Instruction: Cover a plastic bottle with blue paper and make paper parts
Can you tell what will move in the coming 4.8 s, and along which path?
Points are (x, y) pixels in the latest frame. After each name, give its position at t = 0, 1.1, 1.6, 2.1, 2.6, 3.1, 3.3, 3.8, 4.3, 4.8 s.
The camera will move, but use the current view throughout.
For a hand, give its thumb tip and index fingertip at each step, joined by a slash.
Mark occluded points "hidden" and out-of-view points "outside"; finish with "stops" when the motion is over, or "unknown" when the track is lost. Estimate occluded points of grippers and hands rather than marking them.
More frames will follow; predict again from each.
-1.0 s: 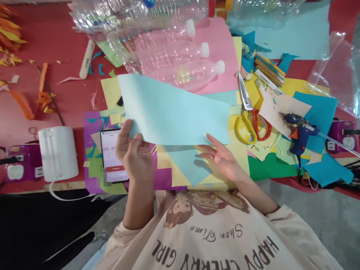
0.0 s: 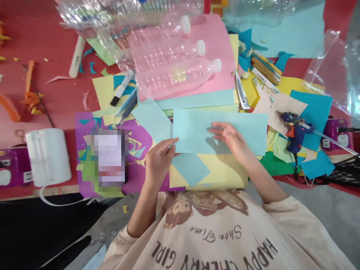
light blue paper strip: (219, 132) (221, 129) (223, 130) (223, 130) (223, 131) (203, 124) (199, 118) (194, 118) (190, 119) (193, 121)
clear plastic bottle with white cap: (179, 77) (180, 81) (208, 120) (208, 120) (208, 117) (201, 102) (197, 97) (200, 100) (199, 99) (196, 99)
left hand: (176, 145)/(178, 138) (173, 113)/(155, 85) (207, 157)/(197, 132) (157, 122)/(168, 120) (186, 129)/(191, 120) (198, 114)/(198, 95) (196, 109)/(191, 86) (190, 110)/(183, 90) (183, 109)/(180, 91) (192, 115)/(189, 94)
right hand: (224, 133)/(217, 127) (213, 142)/(204, 134) (218, 135)/(225, 113) (217, 134)/(224, 114) (220, 131)/(224, 110) (210, 116)/(216, 103) (205, 112)/(210, 97) (207, 115)/(208, 99) (208, 118)/(207, 101) (205, 120)/(203, 103)

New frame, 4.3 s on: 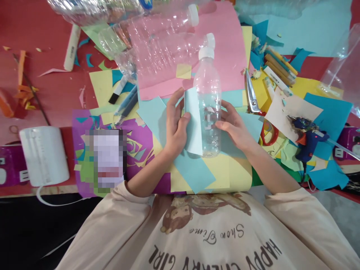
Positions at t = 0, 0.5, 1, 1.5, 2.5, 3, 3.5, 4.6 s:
light blue paper strip: (195, 122) (198, 124) (201, 123) (202, 123) (202, 124) (204, 125) (203, 125) (199, 124)
clear plastic bottle with white cap: (208, 103) (204, 103) (202, 104) (202, 104) (201, 105) (202, 106) (203, 103) (196, 97)
left hand: (187, 112)/(185, 91) (197, 120)/(194, 95) (206, 126)/(197, 91) (209, 128)/(202, 93) (210, 131)/(202, 94) (207, 129)/(201, 95) unknown
right hand: (214, 123)/(214, 102) (211, 124)/(210, 104) (210, 123)/(207, 102) (211, 124)/(204, 103) (210, 126)/(204, 105) (207, 126)/(204, 108) (210, 122)/(214, 113) (215, 126)/(201, 110)

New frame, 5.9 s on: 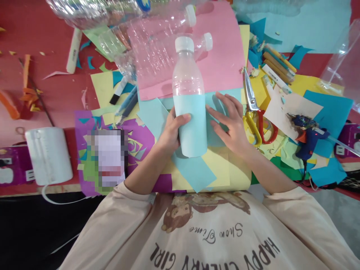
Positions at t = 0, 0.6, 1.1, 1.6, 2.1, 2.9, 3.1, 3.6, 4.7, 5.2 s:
light blue paper strip: (192, 124) (194, 126) (193, 125) (193, 124) (193, 122) (199, 128) (200, 130) (200, 130) (196, 127) (195, 126)
clear plastic bottle with white cap: (190, 99) (191, 100) (190, 97) (189, 95) (186, 94) (197, 104) (197, 104) (198, 104) (195, 103) (194, 103)
dark blue hot glue gun: (310, 133) (310, 133) (310, 133) (310, 133) (310, 133) (310, 133) (310, 133) (310, 133) (310, 133) (331, 134)
left hand: (187, 114)/(190, 105) (193, 118)/(191, 104) (187, 115)/(193, 107) (185, 113)/(195, 110) (184, 110)/(188, 105) (200, 120)/(194, 105) (204, 123)/(194, 103) (191, 116)/(196, 101) (189, 112)/(194, 117) (188, 111)/(192, 114)
right hand: (213, 121)/(204, 109) (209, 132)/(203, 110) (203, 138)/(203, 106) (206, 132)/(203, 109) (221, 113)/(229, 89) (225, 115)/(238, 128) (222, 118)/(234, 130) (215, 120)/(218, 124) (303, 144)/(312, 141) (308, 140)/(317, 139)

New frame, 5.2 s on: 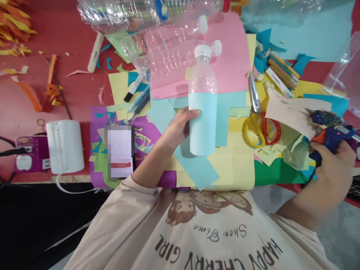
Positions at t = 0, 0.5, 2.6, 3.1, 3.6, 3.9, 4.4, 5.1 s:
light blue paper strip: (202, 124) (201, 123) (196, 124) (197, 125) (198, 126) (200, 129) (201, 133) (200, 133)
clear plastic bottle with white cap: (202, 102) (200, 100) (196, 105) (196, 106) (198, 108) (199, 110) stops
dark blue hot glue gun: (332, 133) hidden (323, 123) (297, 128) (284, 125) (273, 122) (262, 117) (259, 116)
beige paper sheet: (294, 114) hidden (283, 123) (277, 134) (280, 123) stops
left hand: (198, 109)/(200, 113) (193, 106)/(197, 110) (191, 107)/(195, 111) (192, 107)/(196, 113) (194, 109)/(198, 115) (194, 113)/(200, 117) (195, 119)/(199, 119) (194, 119)/(198, 119)

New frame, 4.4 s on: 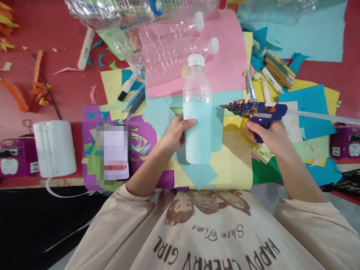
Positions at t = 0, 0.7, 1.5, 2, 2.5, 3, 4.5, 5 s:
light blue paper strip: (198, 133) (197, 133) (195, 129) (194, 127) (192, 126) (191, 125) (197, 137) (196, 140)
clear plastic bottle with white cap: (197, 111) (197, 111) (193, 107) (191, 105) (189, 104) (188, 103) (198, 112) (199, 114)
dark blue hot glue gun: (260, 116) (257, 115) (252, 127) (250, 138) (247, 146) (248, 150) (264, 130) (278, 119)
left hand: (192, 118)/(196, 118) (191, 119)/(195, 118) (189, 116)/(192, 115) (186, 113)/(191, 115) (183, 111)/(190, 113) (183, 109)/(187, 113) (189, 122)/(198, 122) (190, 126)/(198, 124)
right hand: (245, 122)/(251, 128) (243, 124)/(250, 131) (241, 136)/(248, 144) (240, 146)/(249, 154) (241, 154)/(248, 162) (241, 158)/(242, 161) (248, 137)/(254, 141) (263, 127)/(265, 131)

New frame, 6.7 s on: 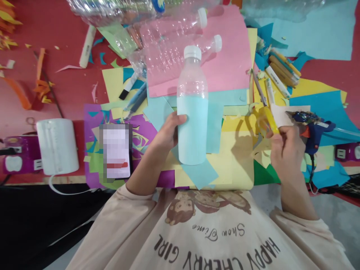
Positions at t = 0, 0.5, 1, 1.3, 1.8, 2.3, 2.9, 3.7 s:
light blue paper strip: (193, 129) (189, 126) (193, 127) (194, 127) (199, 130) (200, 132) (203, 128) (211, 134)
clear plastic bottle with white cap: (192, 106) (186, 103) (191, 106) (192, 106) (198, 109) (201, 110) (204, 107) (213, 113)
scissors with red and yellow handles: (264, 111) (246, 113) stops
left hand: (185, 114)/(196, 115) (180, 108)/(188, 110) (184, 111)/(191, 113) (186, 112)/(193, 115) (196, 118)/(198, 115) (199, 120)/(199, 117) (191, 109)/(205, 111) (213, 134)/(210, 114)
right hand: (273, 134)/(272, 135) (229, 138)/(234, 139) (220, 121)/(225, 133) (219, 123)/(226, 131) (216, 129)/(223, 136) (215, 131)/(222, 138) (213, 131)/(218, 110) (211, 126)/(213, 108)

